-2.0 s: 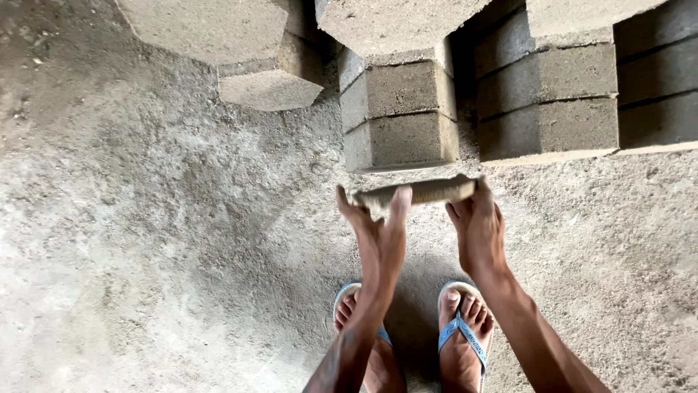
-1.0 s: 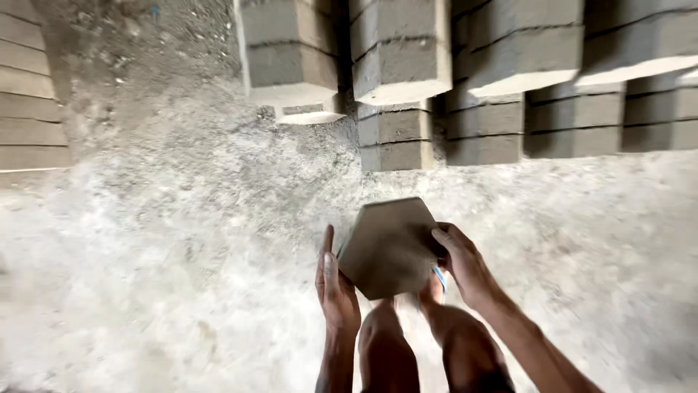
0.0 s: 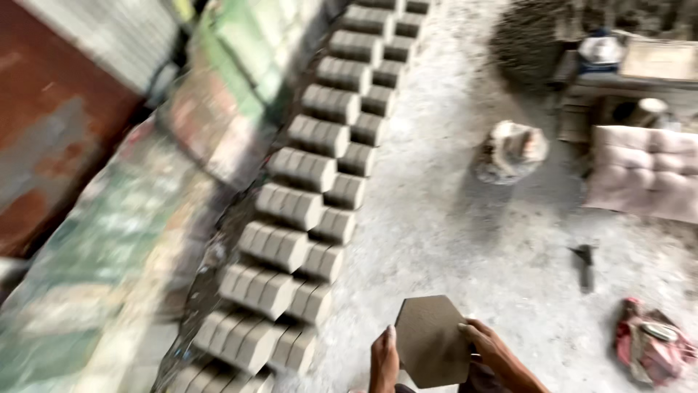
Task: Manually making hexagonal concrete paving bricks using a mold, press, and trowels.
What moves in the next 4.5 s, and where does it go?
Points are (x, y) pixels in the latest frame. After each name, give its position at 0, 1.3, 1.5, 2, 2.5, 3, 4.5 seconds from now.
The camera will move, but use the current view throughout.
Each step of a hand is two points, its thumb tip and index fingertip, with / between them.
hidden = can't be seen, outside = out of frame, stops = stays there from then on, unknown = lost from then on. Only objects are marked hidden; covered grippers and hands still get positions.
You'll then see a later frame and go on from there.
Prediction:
flat hexagonal base plate: (433, 341) (679, 115) outside outside outside (653, 71) (650, 70)
left hand: (389, 326)/(394, 326) outside/(676, 74) outside outside outside/(683, 19) (664, 52)/(646, 46) outside/(695, 71)
right hand: (462, 324)/(453, 323) outside outside outside outside (676, 52)/(688, 47) (674, 81)/(654, 85)

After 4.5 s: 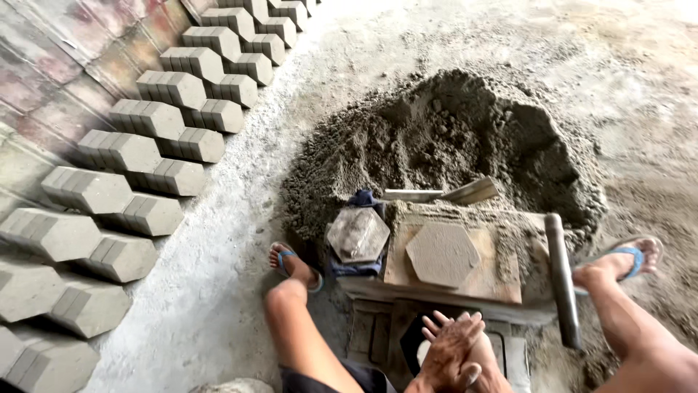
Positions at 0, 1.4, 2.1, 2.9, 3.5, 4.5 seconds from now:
square metal mold with hexagonal cavity: (434, 341) (450, 343) (446, 251) (450, 255) (453, 249) (453, 249)
light flat scraper blade: (412, 194) (412, 194) (412, 194) (412, 194) (412, 194) (371, 152)
brownish flat scraper blade: (469, 193) (469, 193) (469, 193) (469, 193) (469, 193) (435, 142)
left hand: (471, 344)/(467, 310) (371, 286)/(368, 303) (374, 215)/(375, 237) (378, 215)/(380, 238) (517, 274)/(536, 233) (367, 155)/(369, 156)
right hand: (462, 297)/(436, 301) (538, 317)/(538, 344) (519, 230)/(512, 241) (522, 230)/(514, 241) (522, 202)/(487, 199) (455, 140)/(451, 144)

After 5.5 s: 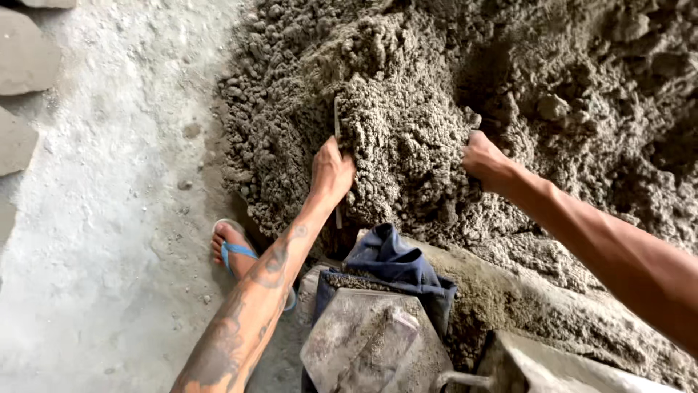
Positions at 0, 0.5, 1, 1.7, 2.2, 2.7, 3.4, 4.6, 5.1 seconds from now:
light flat scraper blade: (338, 158) (392, 135) (584, 365) outside outside outside outside outside outside
brownish flat scraper blade: (472, 147) (533, 126) outside outside outside (617, 296) outside outside (619, 287)
left hand: (351, 163)/(345, 151) (408, 147)/(387, 119) (584, 378)/(579, 323) outside outside outside outside outside (230, 250)/(231, 253)
right hand: (476, 173)/(476, 169) (524, 193)/(525, 174) outside outside outside (653, 317)/(644, 316) outside outside (620, 289)/(589, 270)

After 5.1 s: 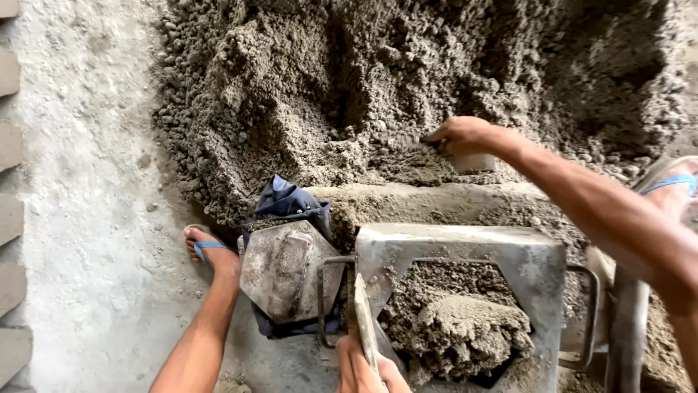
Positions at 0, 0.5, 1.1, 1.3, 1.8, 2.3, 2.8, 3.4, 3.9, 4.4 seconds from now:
light flat scraper blade: (366, 327) (349, 274) (404, 281) (336, 286) (397, 260) (414, 248) (400, 290) (406, 288) (366, 247) (337, 260)
brownish flat scraper blade: (453, 155) (464, 163) (476, 239) (432, 263) (456, 326) (453, 324) (463, 247) (464, 311) (461, 343) (500, 169)
left hand: (190, 229)/(194, 234) (230, 223)/(231, 226) (400, 286)/(401, 266) (346, 316)/(347, 294) (413, 276)/(400, 260) (430, 242)/(445, 232) (404, 306)/(400, 276) (411, 316)/(401, 279) (387, 246)/(414, 236) (340, 278)/(326, 259)
right hand: (448, 155)/(431, 151) (463, 148)/(445, 135) (495, 249)/(490, 232) (456, 245)/(433, 228) (455, 332)/(453, 314) (474, 287)/(477, 284) (487, 254)/(476, 232) (479, 336)/(468, 306) (500, 316)/(482, 297) (518, 156)/(510, 155)

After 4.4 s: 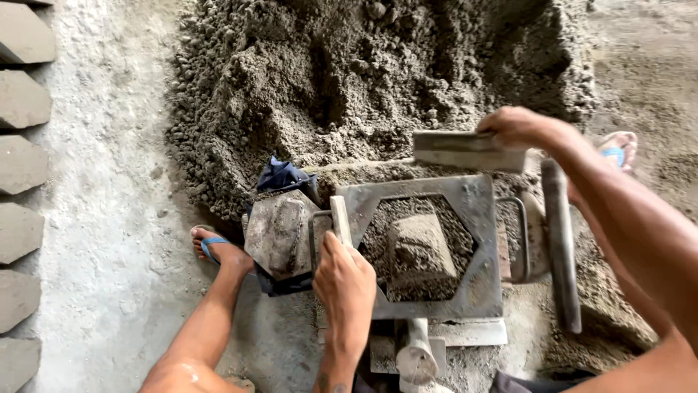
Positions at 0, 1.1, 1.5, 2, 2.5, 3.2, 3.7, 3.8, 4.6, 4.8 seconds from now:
light flat scraper blade: (341, 231) (395, 222) (342, 226) (368, 223) (331, 140) (356, 137) (342, 137) stops
brownish flat scraper blade: (469, 151) (442, 210) (411, 230) (474, 206) (459, 138) (427, 127) (441, 126) stops
left hand: (345, 247)/(332, 234) (390, 243)/(390, 225) (347, 253)/(339, 235) (375, 249)/(371, 224) (318, 155)/(328, 149) (353, 143)/(351, 137) (483, 356)/(488, 306) outside/(545, 359) outside outside
right hand: (485, 143)/(479, 144) (470, 242)/(462, 233) (447, 235)/(426, 225) (502, 258)/(490, 239) (503, 151)/(494, 152) (433, 132)/(432, 109) outside/(472, 297) (523, 313)/(433, 303) outside/(273, 383) outside

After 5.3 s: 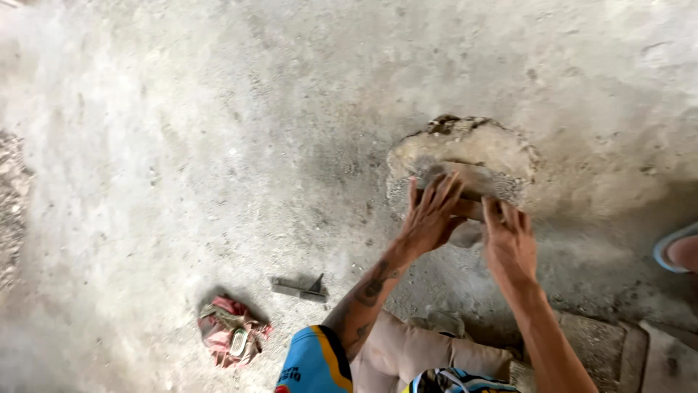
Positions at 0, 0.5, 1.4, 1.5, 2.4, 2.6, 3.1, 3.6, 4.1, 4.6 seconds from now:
hexagonal press lid with reddish handle: (464, 202) (524, 256) outside outside outside outside outside outside outside outside
left hand: (465, 220)/(464, 183) (496, 258)/(510, 240) outside outside outside outside outside outside outside outside
right hand: (487, 223)/(487, 199) (546, 275)/(556, 248) outside outside outside outside outside unknown

